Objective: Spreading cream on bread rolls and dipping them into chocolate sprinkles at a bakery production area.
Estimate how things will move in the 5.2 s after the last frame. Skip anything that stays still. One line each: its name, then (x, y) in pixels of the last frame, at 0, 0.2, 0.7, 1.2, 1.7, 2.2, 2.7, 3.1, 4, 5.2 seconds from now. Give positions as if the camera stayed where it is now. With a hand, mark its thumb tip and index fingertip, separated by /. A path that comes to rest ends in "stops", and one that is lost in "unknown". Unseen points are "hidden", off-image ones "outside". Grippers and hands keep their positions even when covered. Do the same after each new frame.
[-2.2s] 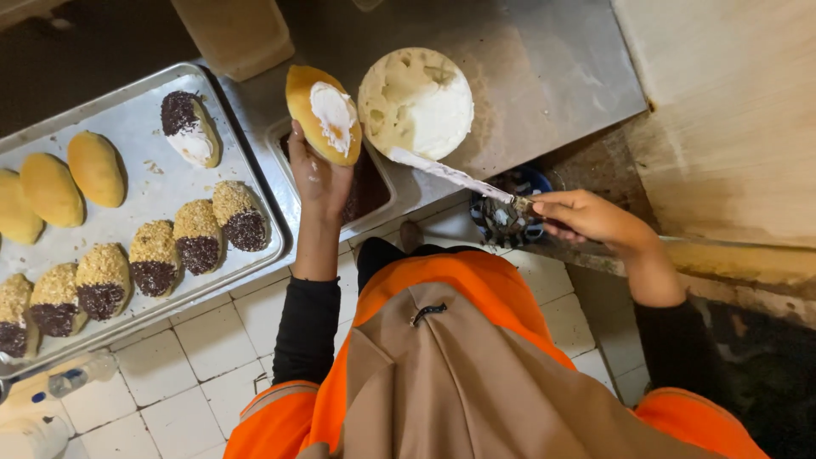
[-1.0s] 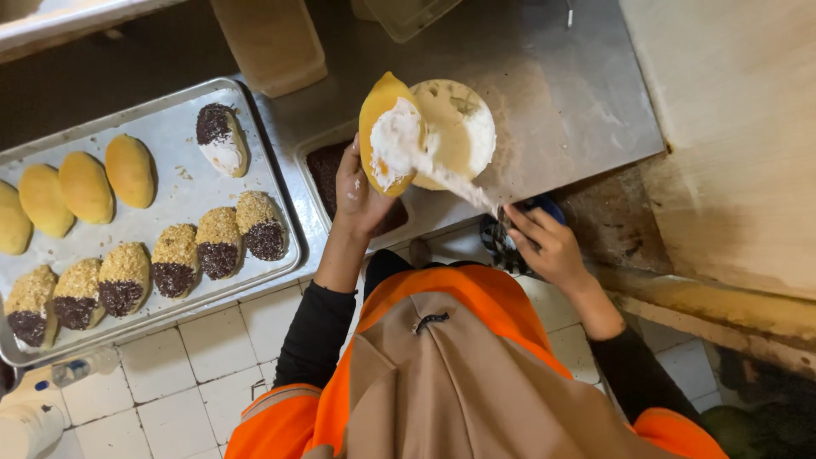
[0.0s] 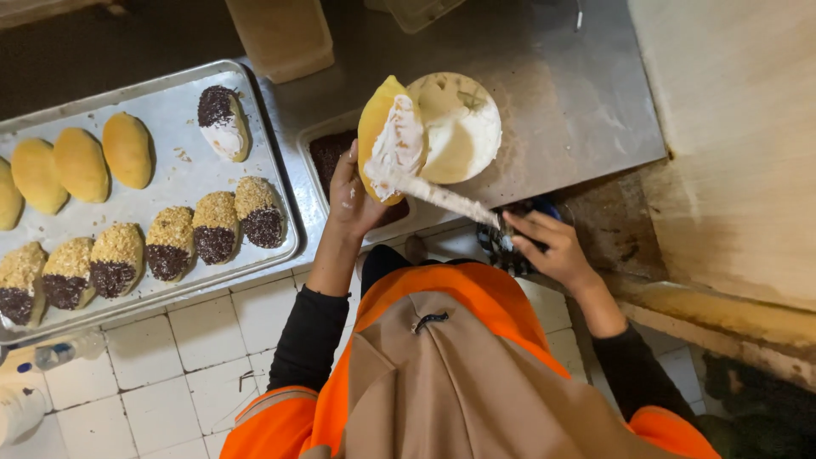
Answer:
oval bread roll: (391, 139) (395, 144) (394, 141) (391, 140) (397, 137) (396, 135) (364, 130) (363, 129) (361, 119) (383, 139)
wooden-handled spreading knife: (472, 210) (483, 167) (493, 156) (489, 173) (481, 171) (486, 154) (484, 202) (485, 206) (434, 174) (459, 196)
left hand: (353, 143)/(385, 134) (358, 144)/(391, 133) (357, 149)/(388, 133) (357, 149)/(383, 128) (363, 143)/(394, 125) (369, 146)/(383, 122) (333, 135)/(367, 112) (332, 132)/(362, 114) (346, 133)/(350, 106) (342, 143)/(379, 117)
right hand: (513, 237)/(505, 216) (521, 215)/(517, 190) (533, 208)/(527, 183) (531, 215)/(527, 192) (526, 207)/(521, 188) (534, 194)/(526, 172) (537, 225)/(530, 204) (538, 225)/(529, 207) (480, 212)/(471, 188) (498, 241)/(494, 217)

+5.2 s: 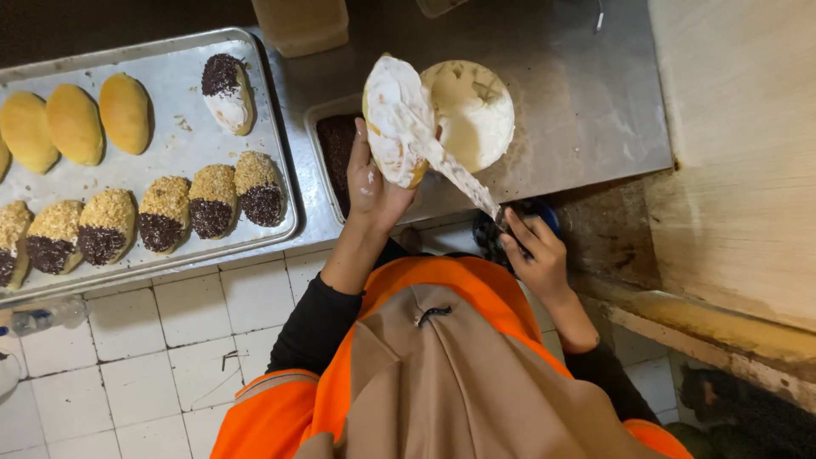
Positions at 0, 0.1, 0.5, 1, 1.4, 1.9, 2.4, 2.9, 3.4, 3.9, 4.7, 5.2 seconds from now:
oval bread roll: (399, 121) (404, 121) (397, 114) (372, 108) (380, 111) (381, 108) (384, 111) (380, 120) (395, 127) (402, 143) (320, 150) (292, 175)
wooden-handled spreading knife: (469, 186) (474, 194) (473, 193) (523, 176) (452, 200) (460, 213) (475, 184) (485, 187) (489, 176) (497, 181) (526, 154) (469, 125)
left hand: (357, 121)/(397, 97) (363, 119)/(403, 97) (351, 109)/(397, 86) (327, 109)/(363, 79) (340, 114)/(377, 86) (341, 114)/(377, 84) (348, 123)/(382, 90) (341, 129)/(381, 101) (359, 137)/(396, 115) (364, 141)/(408, 137) (289, 155)/(312, 130) (264, 184)/(283, 164)
right hand: (505, 234)/(504, 210) (511, 238)/(509, 213) (509, 234)/(509, 209) (514, 242)/(531, 233) (482, 242)/(492, 219) (495, 248)/(502, 227) (505, 219)/(517, 204) (530, 217)/(536, 204) (532, 213)/(538, 195) (540, 217)/(545, 202) (557, 190)/(561, 170) (467, 135)/(457, 112)

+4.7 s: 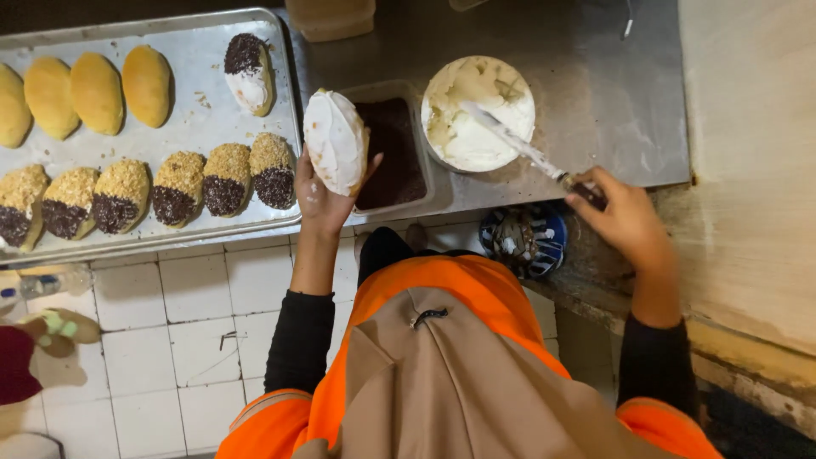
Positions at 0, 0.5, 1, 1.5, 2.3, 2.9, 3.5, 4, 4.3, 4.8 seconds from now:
oval bread roll: (335, 142) (304, 164) (300, 160) (333, 164) (340, 171) (344, 170) (341, 154) (336, 154) (335, 154) (350, 151)
wooden-handled spreading knife: (542, 162) (494, 131) (514, 144) stops
left hand: (304, 144)/(329, 121) (276, 171)/(297, 152) (266, 158)/(297, 148) (308, 148)/(334, 153) (318, 142)/(335, 158) (322, 143)/(335, 153) (319, 127)/(338, 136) (312, 132)/(335, 141) (307, 136)/(337, 144) (323, 132)/(351, 141)
right hand: (570, 201)/(576, 181) (485, 138)/(476, 114) (364, 173)/(350, 131) (365, 140)/(363, 124) (356, 128)/(362, 110) (367, 126)/(364, 120) (372, 126)/(368, 125) (379, 179)/(377, 133) (387, 152)/(390, 128) (380, 123)/(360, 109)

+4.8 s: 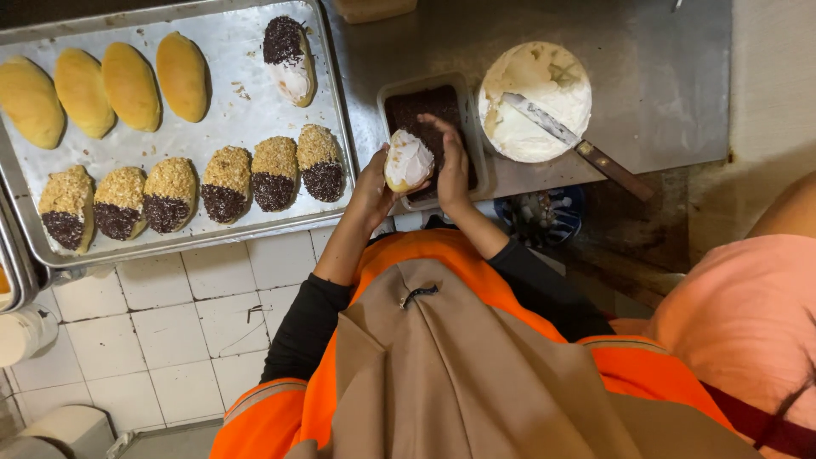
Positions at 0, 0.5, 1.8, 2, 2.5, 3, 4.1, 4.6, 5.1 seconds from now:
oval bread roll: (411, 158) (409, 164) (417, 166) (418, 162) (422, 163) (404, 173) (224, 82) stops
oval bread roll: (182, 77) (182, 77) (182, 77) (182, 77) (182, 77) (182, 77) (182, 77) (181, 83) (137, 88)
left hand: (385, 140)/(410, 146) (388, 144)/(409, 155) (398, 145)/(416, 153) (398, 144)/(417, 152) (396, 150)/(420, 157) (375, 166)/(401, 155) (204, 83)/(201, 71) (182, 92)/(165, 97) (154, 87)/(112, 90)
right hand: (450, 133)/(426, 117) (420, 110)/(418, 96) (437, 133)/(407, 134) (450, 115)/(413, 117) (450, 104)/(422, 103) (452, 122)/(438, 116) (404, 149)/(403, 141) (406, 153)/(392, 145) (487, 151)/(475, 125)

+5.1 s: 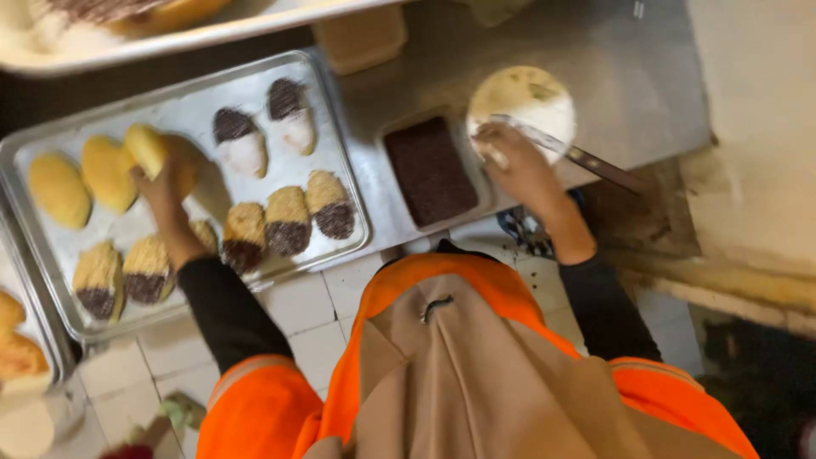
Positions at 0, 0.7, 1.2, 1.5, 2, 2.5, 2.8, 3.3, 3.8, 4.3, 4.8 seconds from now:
wooden-handled spreading knife: (567, 152) (577, 150) (583, 177) (590, 161) (597, 177) (577, 185) (587, 146) (598, 143) (605, 143) (600, 183) (611, 173)
oval bread roll: (158, 158) (409, 134) (468, 111) (507, 105) (517, 99) (527, 113) (535, 120) (532, 121) (520, 124) (515, 122) (504, 128)
left hand: (174, 154)/(136, 164) (395, 139)/(398, 119) (451, 112)/(450, 102) (478, 103)/(490, 96) (487, 93)/(508, 84) (492, 103)/(523, 97) (498, 106)/(532, 101) (493, 113)/(526, 107) (484, 123)/(504, 106) (483, 124)/(495, 101) (479, 136)/(486, 110)
right hand: (488, 163)/(474, 140) (595, 170)/(596, 147) (602, 202)/(606, 187) (618, 201)/(616, 187) (623, 221)/(625, 206) (617, 219)/(613, 204) (617, 193)/(617, 175) (628, 189)/(626, 170) (639, 189)/(635, 172) (650, 209)/(646, 195) (661, 202)/(654, 186)

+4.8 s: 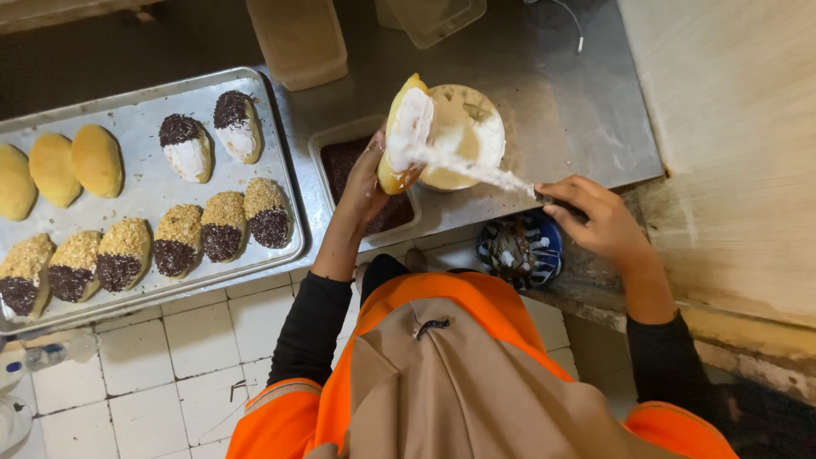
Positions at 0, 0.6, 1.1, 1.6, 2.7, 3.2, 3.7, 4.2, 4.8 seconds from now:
wooden-handled spreading knife: (505, 180) (506, 160) (476, 206) (489, 195) (469, 188) (466, 176) (445, 202) (468, 154) (484, 149)
oval bread roll: (405, 134) (407, 133) (389, 118) (384, 120) (383, 120) (381, 118) (366, 117) (389, 135) (389, 183)
left hand: (380, 139)/(397, 119) (368, 125)/(410, 117) (357, 120)/(395, 106) (354, 118)/(387, 101) (351, 118)/(382, 96) (356, 121)/(382, 98) (337, 120)/(365, 101) (365, 149)/(381, 123) (364, 192)/(377, 168)
right hand: (547, 207)/(538, 191) (533, 198)/(532, 179) (515, 226)/(509, 213) (535, 210)/(524, 202) (499, 219)/(495, 205) (490, 206)/(485, 188) (482, 221)/(475, 209) (496, 187)/(490, 169) (520, 180)/(515, 165)

